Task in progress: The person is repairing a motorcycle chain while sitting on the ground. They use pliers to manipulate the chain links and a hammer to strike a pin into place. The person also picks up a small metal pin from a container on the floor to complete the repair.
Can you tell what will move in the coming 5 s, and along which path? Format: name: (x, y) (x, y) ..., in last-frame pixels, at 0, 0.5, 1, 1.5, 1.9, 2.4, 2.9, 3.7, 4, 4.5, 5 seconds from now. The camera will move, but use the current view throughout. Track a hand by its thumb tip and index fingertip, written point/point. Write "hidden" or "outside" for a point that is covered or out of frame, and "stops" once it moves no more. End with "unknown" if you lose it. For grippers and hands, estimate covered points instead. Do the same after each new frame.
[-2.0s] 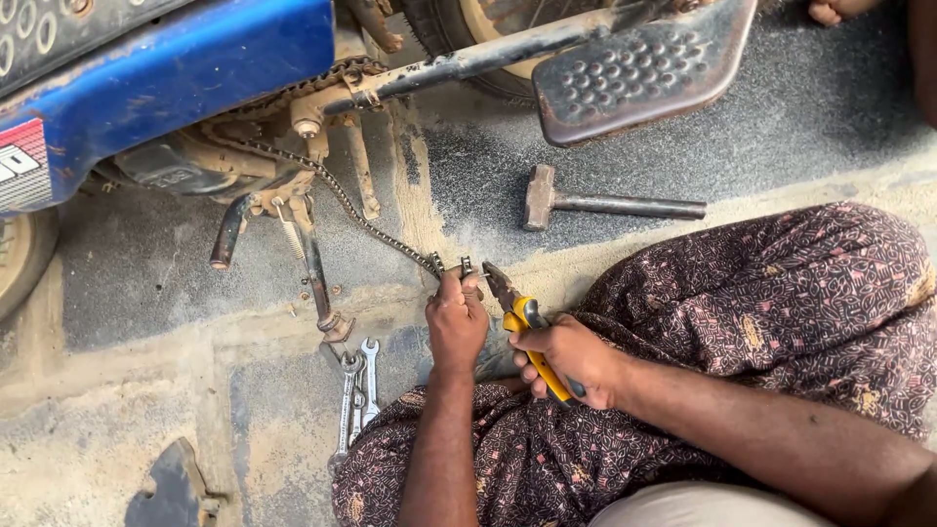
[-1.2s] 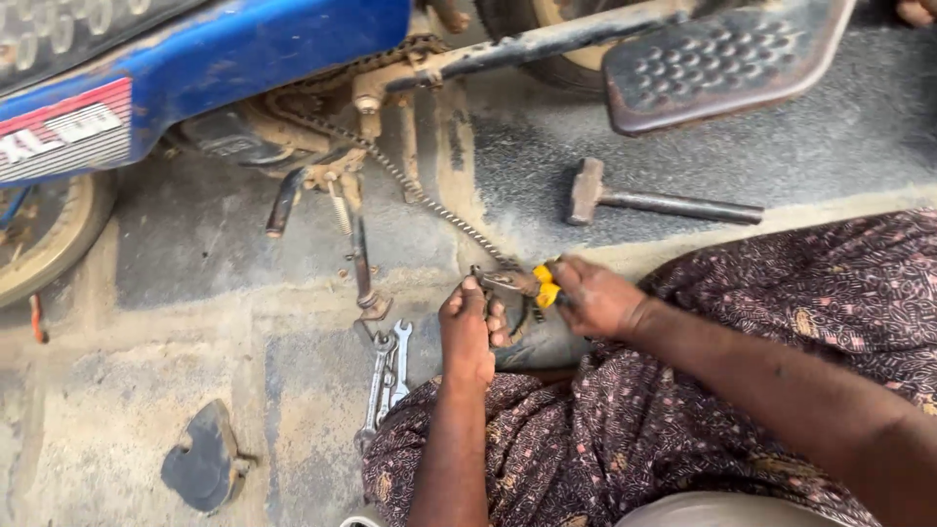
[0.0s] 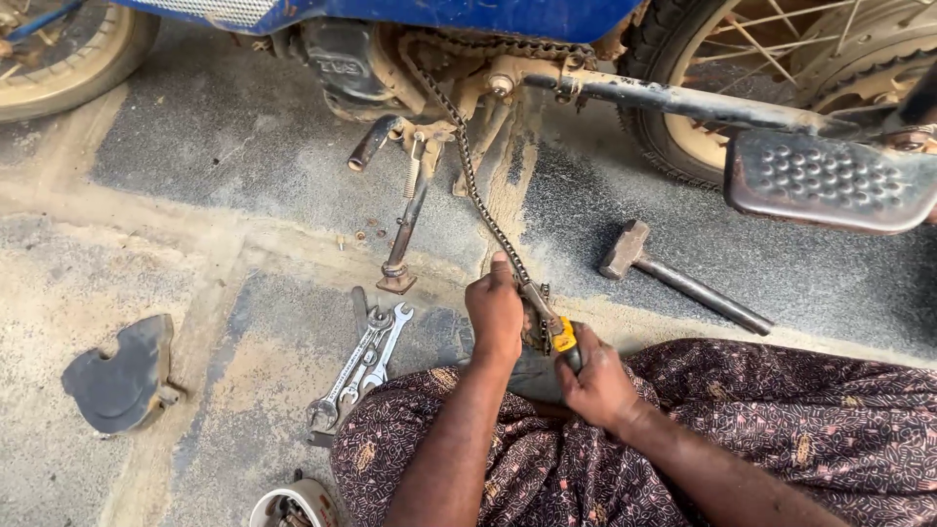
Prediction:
motorcycle drive chain: (480, 208) (468, 207) (480, 225) (475, 227) (463, 228) (461, 218) (485, 209) (498, 233) (492, 231) (492, 227) (560, 227)
yellow-handled pliers: (559, 334) (559, 362) (611, 411) (617, 412) (598, 396) (562, 346) (578, 370) (607, 310) (616, 298) (639, 277) (601, 278)
left hand: (499, 255)/(516, 294) (512, 266)/(514, 275) (574, 316)/(547, 326) (582, 321)/(549, 329) (562, 301)/(545, 310) (494, 262)/(507, 304) (498, 252)/(522, 281) (554, 271)/(563, 304) (551, 270)/(563, 291) (573, 321)/(584, 312) (585, 345)/(594, 348)
right hand: (569, 363)/(566, 340) (546, 392)/(548, 394) (608, 430)/(576, 430) (610, 430)/(594, 434) (572, 404)/(576, 412) (570, 372)/(573, 352) (561, 388)/(560, 395) (582, 334)/(581, 322) (588, 320)/(591, 307) (621, 288)/(616, 285) (599, 309)/(618, 280)

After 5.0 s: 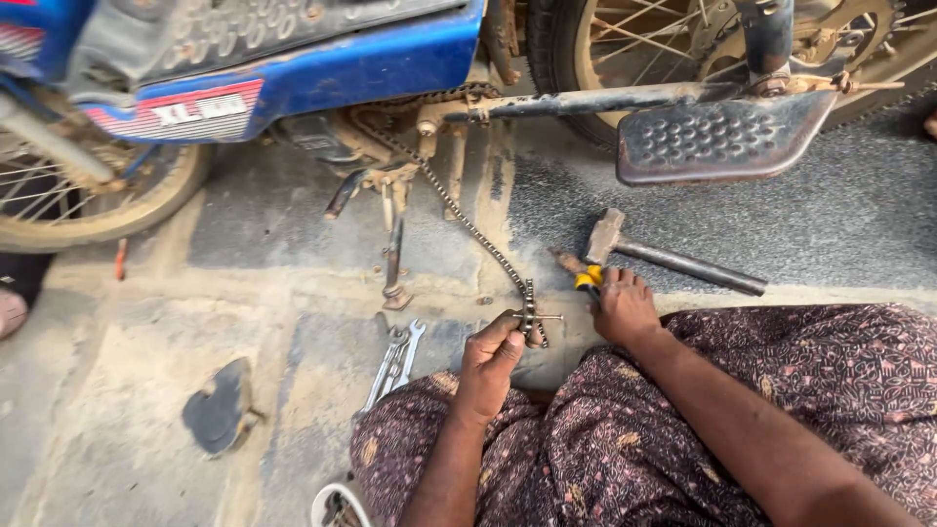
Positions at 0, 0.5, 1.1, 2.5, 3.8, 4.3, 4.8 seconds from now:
motorcycle drive chain: (483, 242) (507, 276) (474, 296) (442, 330) (409, 333) (445, 328) (439, 344)
yellow-handled pliers: (589, 278) (612, 320) stops
small sledge hammer with metal handle: (662, 258) (662, 258) (672, 269) (344, 327) (307, 397) (295, 389) (339, 312)
left hand: (524, 333)/(539, 336) (375, 290)/(380, 270) (382, 264)/(377, 255) (383, 263)/(384, 252) (356, 273)/(366, 263) (394, 270)/(407, 265) (376, 291)/(373, 269)
right hand: (594, 307)/(607, 276) (602, 303)/(637, 269) (670, 286)/(701, 261) (376, 329)/(384, 307) (342, 398)/(365, 367) (328, 398)/(349, 361) (388, 352)/(401, 329)

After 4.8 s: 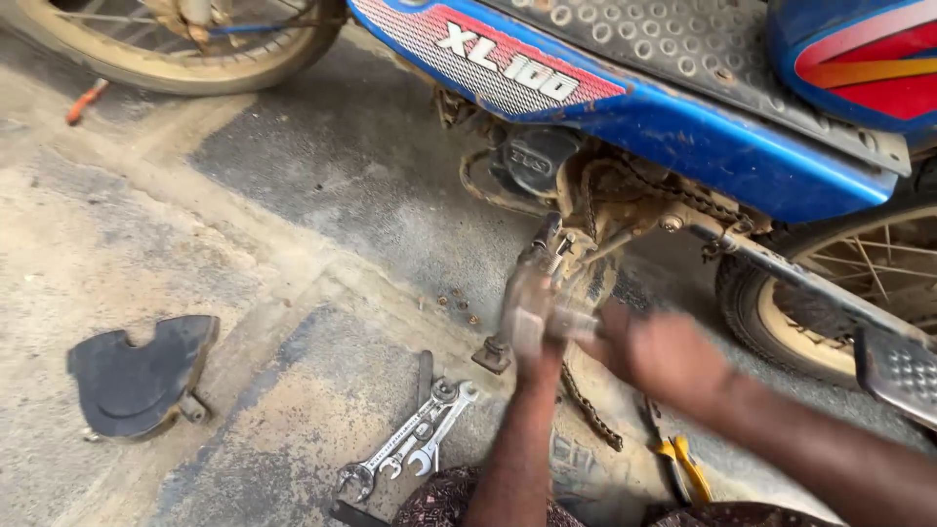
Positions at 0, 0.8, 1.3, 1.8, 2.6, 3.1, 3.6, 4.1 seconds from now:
motorcycle drive chain: (583, 404) (585, 386) (600, 412) (597, 403) (570, 404) (566, 404) (571, 399) (562, 387)
small sledge hammer with metal handle: (578, 322) (585, 403) (578, 355) (573, 325) (567, 355) (574, 352) (574, 351) (570, 325)
left hand: (532, 300)/(533, 274) (551, 292)/(543, 285) (545, 303)/(536, 284) (506, 296)/(534, 286) (508, 292)/(505, 272) (509, 322)/(510, 292) (534, 277)/(527, 264) (511, 296)/(515, 267)
right hand: (579, 396)/(593, 375) (596, 401)/(623, 379) (594, 369)/(607, 359) (570, 349)/(600, 333) (573, 386)/(596, 359) (577, 381)/(601, 360) (576, 373)/(606, 356) (579, 355)/(610, 337)

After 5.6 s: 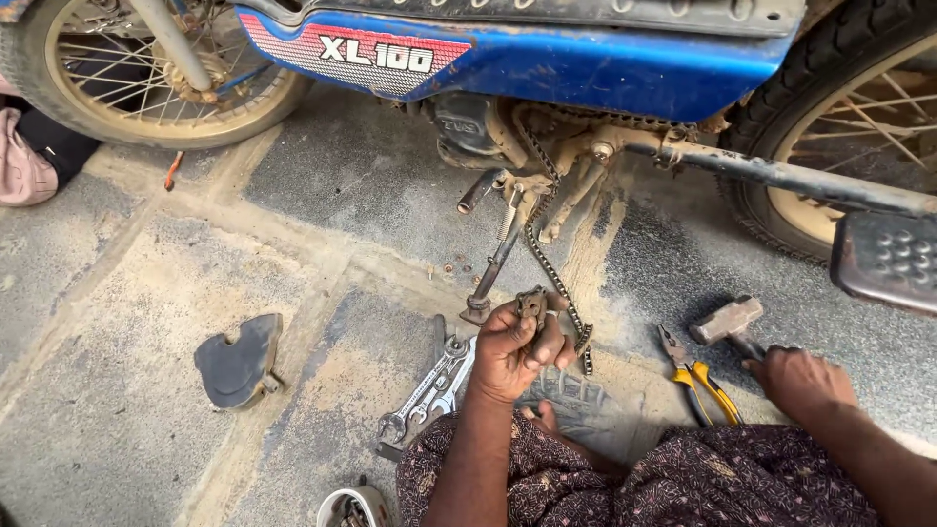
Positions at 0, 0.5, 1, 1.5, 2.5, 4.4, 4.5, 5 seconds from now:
motorcycle drive chain: (564, 293) (563, 296) (563, 309) (540, 296) (553, 304) (582, 279) (576, 280) (583, 288)
small sledge hammer with metal handle: (750, 348) (714, 332) stops
left hand: (524, 318)/(561, 305) (640, 421)/(640, 432) (656, 417)/(638, 422) (652, 387)/(643, 376) (635, 366)/(632, 370) (659, 346)/(652, 354) (663, 346)/(656, 355) (673, 346)/(666, 347)
right hand: (749, 364)/(779, 384) (664, 425)/(631, 398) (690, 407)/(675, 383) (682, 376)/(673, 358) (632, 338)/(627, 324) (720, 321)/(676, 301) (709, 329)/(672, 311) (682, 325)/(682, 321)

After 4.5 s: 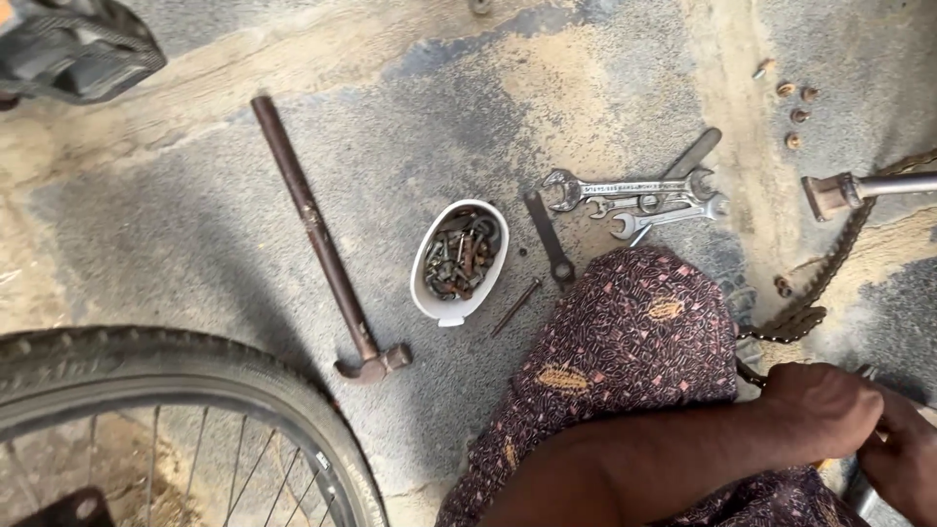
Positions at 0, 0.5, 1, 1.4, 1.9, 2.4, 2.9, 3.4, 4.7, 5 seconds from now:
motorcycle drive chain: (829, 266) (818, 279) (803, 286) (787, 274) (795, 255) (794, 260) (788, 263) (764, 277) (868, 257) (844, 243)
small metal pin: hidden hidden hidden hidden hidden hidden hidden (466, 259) outside outside
left hand: (849, 423)/(823, 416) (828, 418)/(819, 410) (829, 412)/(833, 415) (577, 270)/(586, 255) (491, 297)/(501, 280) (483, 283)/(480, 263) (481, 282)/(480, 266) (464, 260)/(463, 240) outside outside
right hand: (850, 433)/(849, 388) (841, 407)/(843, 402) (837, 442)/(853, 446) (804, 428)/(826, 427) (807, 420)/(822, 419) (802, 417)/(815, 414) (792, 420)/(807, 415) (762, 419)/(777, 415) (874, 374)/(877, 365) (839, 373)/(845, 363)

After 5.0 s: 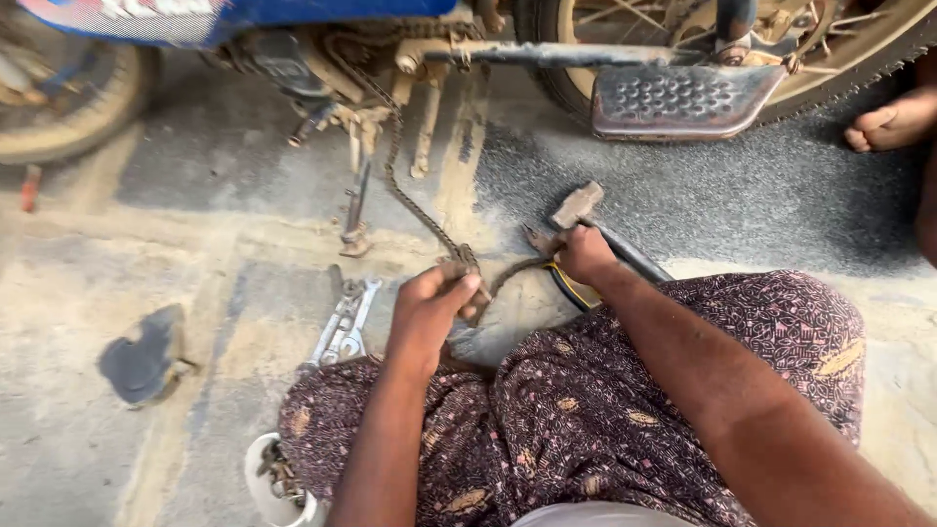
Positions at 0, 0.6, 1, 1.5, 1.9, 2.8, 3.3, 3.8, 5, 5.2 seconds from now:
motorcycle drive chain: (447, 243) (432, 239) (435, 236) (417, 224) (448, 173) (494, 157) (487, 158) (495, 152) (460, 191) (443, 213)
small metal pin: (479, 285) hidden hidden hidden (479, 233) (520, 221) (504, 239) hidden hidden hidden
left hand: (475, 281)/(478, 276) (505, 269)/(507, 267) (517, 267)/(516, 262) (497, 258)/(497, 245) (482, 243)/(491, 235) (489, 240)/(500, 231) (493, 249)/(501, 239) (489, 242)/(493, 232) (521, 230)/(514, 220) (499, 266)/(487, 229)
right hand: (556, 256)/(552, 248) (555, 257)/(549, 248) (532, 269)/(530, 256) (540, 246)/(531, 236) (526, 223)/(522, 212) (537, 231)/(530, 220) (527, 239)/(530, 234) (554, 221)/(541, 189) (594, 170)/(590, 158) (607, 176)/(598, 165)

